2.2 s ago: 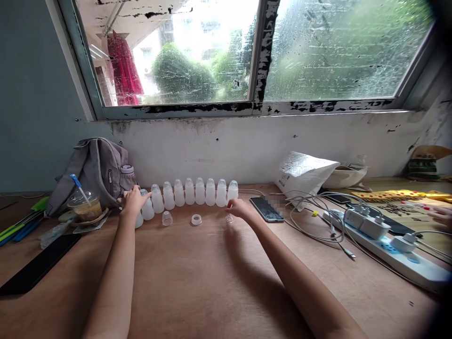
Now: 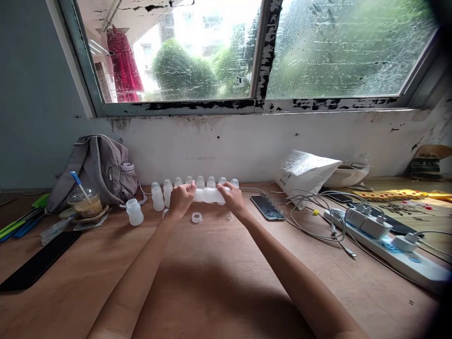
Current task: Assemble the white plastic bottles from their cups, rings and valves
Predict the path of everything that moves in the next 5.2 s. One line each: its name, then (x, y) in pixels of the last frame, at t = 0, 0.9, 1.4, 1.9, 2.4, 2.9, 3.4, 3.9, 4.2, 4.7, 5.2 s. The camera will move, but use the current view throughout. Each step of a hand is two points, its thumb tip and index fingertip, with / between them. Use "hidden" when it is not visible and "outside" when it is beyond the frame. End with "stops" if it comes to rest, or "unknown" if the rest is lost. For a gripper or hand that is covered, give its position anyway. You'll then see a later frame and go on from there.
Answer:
white plastic bottle body: (212, 195) (222, 193) (222, 194) (222, 194) (213, 201) (211, 202) (223, 194) stops
clear domed bottle cap: (194, 195) (177, 218) stops
white screw ring: (199, 195) (211, 191) (211, 192) (210, 192) (202, 203) (199, 204) (210, 194) (209, 194) (210, 194) (209, 193) (206, 191)
left hand: (195, 182)/(193, 198) (181, 219)/(183, 209) (184, 217)/(179, 213) (186, 214)/(178, 205) (210, 210)/(207, 204) (210, 216)/(211, 199) (199, 197)/(197, 196) (201, 196)/(199, 198) (201, 197)/(200, 197) (200, 193)/(200, 199) (196, 185)/(196, 200)
right hand: (218, 185)/(216, 190) (229, 183)/(228, 189) (228, 183)/(227, 190) (228, 184)/(227, 189) (218, 190)/(218, 194) (217, 191)/(216, 192) (229, 181)/(228, 187) stops

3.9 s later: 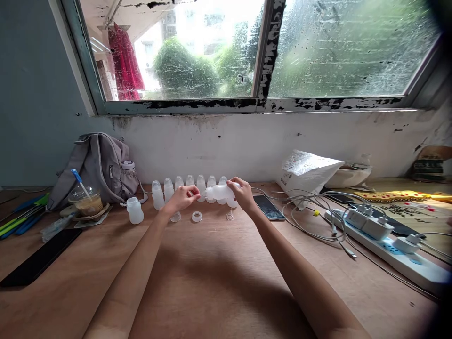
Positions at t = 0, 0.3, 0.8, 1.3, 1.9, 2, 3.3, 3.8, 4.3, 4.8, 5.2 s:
white plastic bottle body: (223, 193) (224, 193) (223, 193) (221, 191) (223, 193) (222, 193) (170, 194) (152, 201) (148, 206) stops
white screw ring: (210, 193) (210, 193) (209, 192) (206, 190) (205, 226) (207, 229) (207, 229) (207, 229) (207, 229) (206, 230) (205, 218)
clear silicone nipple valve: (203, 193) (203, 193) (203, 192) (200, 190) (205, 221) (207, 227) (207, 227) (207, 227) (207, 227) (206, 227) (206, 217)
left hand: (201, 196)/(199, 197) (201, 196)/(200, 197) (200, 192)/(200, 198) (196, 184)/(196, 199) (210, 215)/(201, 222) (211, 220)/(202, 225) (170, 182)/(167, 183) (152, 190)/(150, 191) (149, 194)/(148, 196) (152, 192)/(147, 192) (196, 208)/(195, 199)
right hand: (229, 181)/(228, 187) (229, 181)/(228, 187) (228, 182)/(227, 188) (227, 182)/(226, 188) (228, 185)/(224, 190) (228, 186)/(223, 190) (216, 196)/(217, 194) (217, 198)/(216, 195) (206, 223)/(205, 222) (208, 230)/(208, 225) (209, 218)/(212, 220)

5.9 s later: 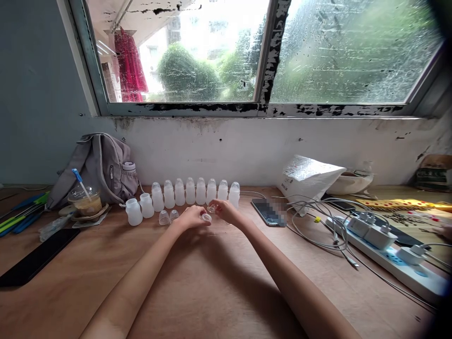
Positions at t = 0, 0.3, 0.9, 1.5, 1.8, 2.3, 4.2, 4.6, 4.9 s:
clear silicone nipple valve: (211, 209) (215, 212) (221, 218) (228, 220) (228, 220) (229, 221) (229, 221) hidden hidden
white plastic bottle body: (157, 199) (157, 199) (157, 199) (157, 199) (157, 199) (157, 199) (194, 209) stops
clear domed bottle cap: (156, 186) (156, 186) (156, 186) (156, 186) (156, 186) (156, 186) (182, 195) stops
white screw ring: (157, 191) (157, 191) (157, 191) (157, 191) (157, 191) (157, 191) (187, 200) stops
left hand: (210, 224)/(207, 219) (211, 225)/(210, 216) (212, 222)/(210, 213) (210, 221)/(209, 213) (210, 222)/(208, 213) (180, 190)/(178, 181) (183, 181)/(184, 189) (186, 180)/(185, 191) (188, 181)/(186, 192)

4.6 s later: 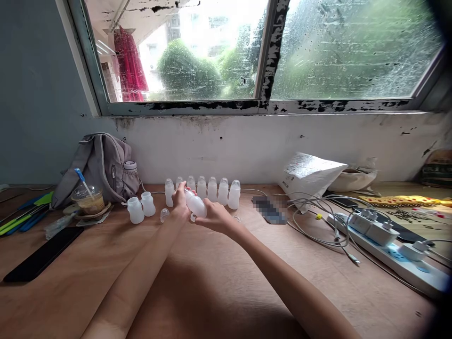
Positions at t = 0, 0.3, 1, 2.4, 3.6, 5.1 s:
white plastic bottle body: (196, 205) (198, 206) (205, 213) (215, 206) (215, 205) (216, 209)
clear domed bottle cap: (186, 193) (186, 193) (178, 184) (182, 228) (184, 213) hidden
white screw ring: (189, 198) (190, 197) (198, 208) (209, 203) (209, 202) (207, 210)
clear silicone nipple valve: hidden hidden (196, 205) (205, 200) (206, 199) hidden
left hand: (186, 179)/(186, 189) (188, 180)/(186, 190) (181, 176)/(181, 180) (186, 234)/(186, 223) (184, 210)/(185, 205) unknown
right hand: (197, 221)/(203, 214) (197, 220)/(200, 215) (206, 225)/(211, 216) (214, 217)/(220, 212) (214, 216)/(220, 212) (225, 220)/(215, 203)

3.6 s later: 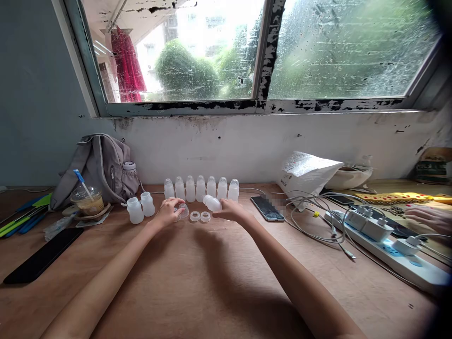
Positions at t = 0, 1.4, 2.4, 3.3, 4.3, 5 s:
white plastic bottle body: (214, 204) (215, 208) (219, 200) (221, 193) (207, 195) (162, 191)
white screw ring: (208, 201) (206, 208) (206, 198) (210, 218) (216, 233) (216, 233)
clear silicone nipple valve: (205, 198) hidden (199, 196) (207, 216) (216, 231) (216, 231)
right hand: (213, 215)/(219, 210) (224, 219)/(214, 202) (221, 214)/(215, 197) (217, 197)/(220, 199) unknown

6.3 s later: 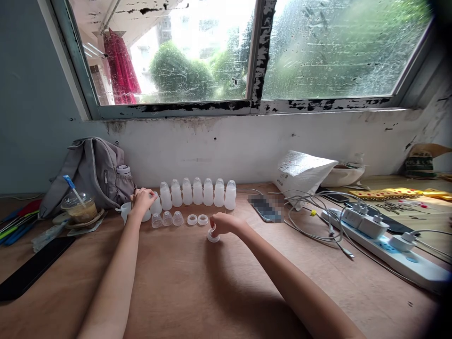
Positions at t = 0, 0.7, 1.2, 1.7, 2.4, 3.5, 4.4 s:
white screw ring: (213, 236) (207, 214) (210, 217) (208, 214) (212, 219) stops
clear silicone nipple valve: (213, 233) (210, 212) (221, 208) (218, 217) (222, 219) stops
left hand: (157, 196)/(155, 197) (213, 220)/(213, 213) (214, 222)/(214, 212) (210, 218)/(211, 209) (215, 223)/(215, 213) stops
right hand: (216, 237)/(214, 233) (213, 215)/(215, 218) (222, 213)/(220, 208) (219, 217)/(216, 215) (225, 221)/(223, 216) (227, 217)/(224, 215) (232, 218)/(229, 213)

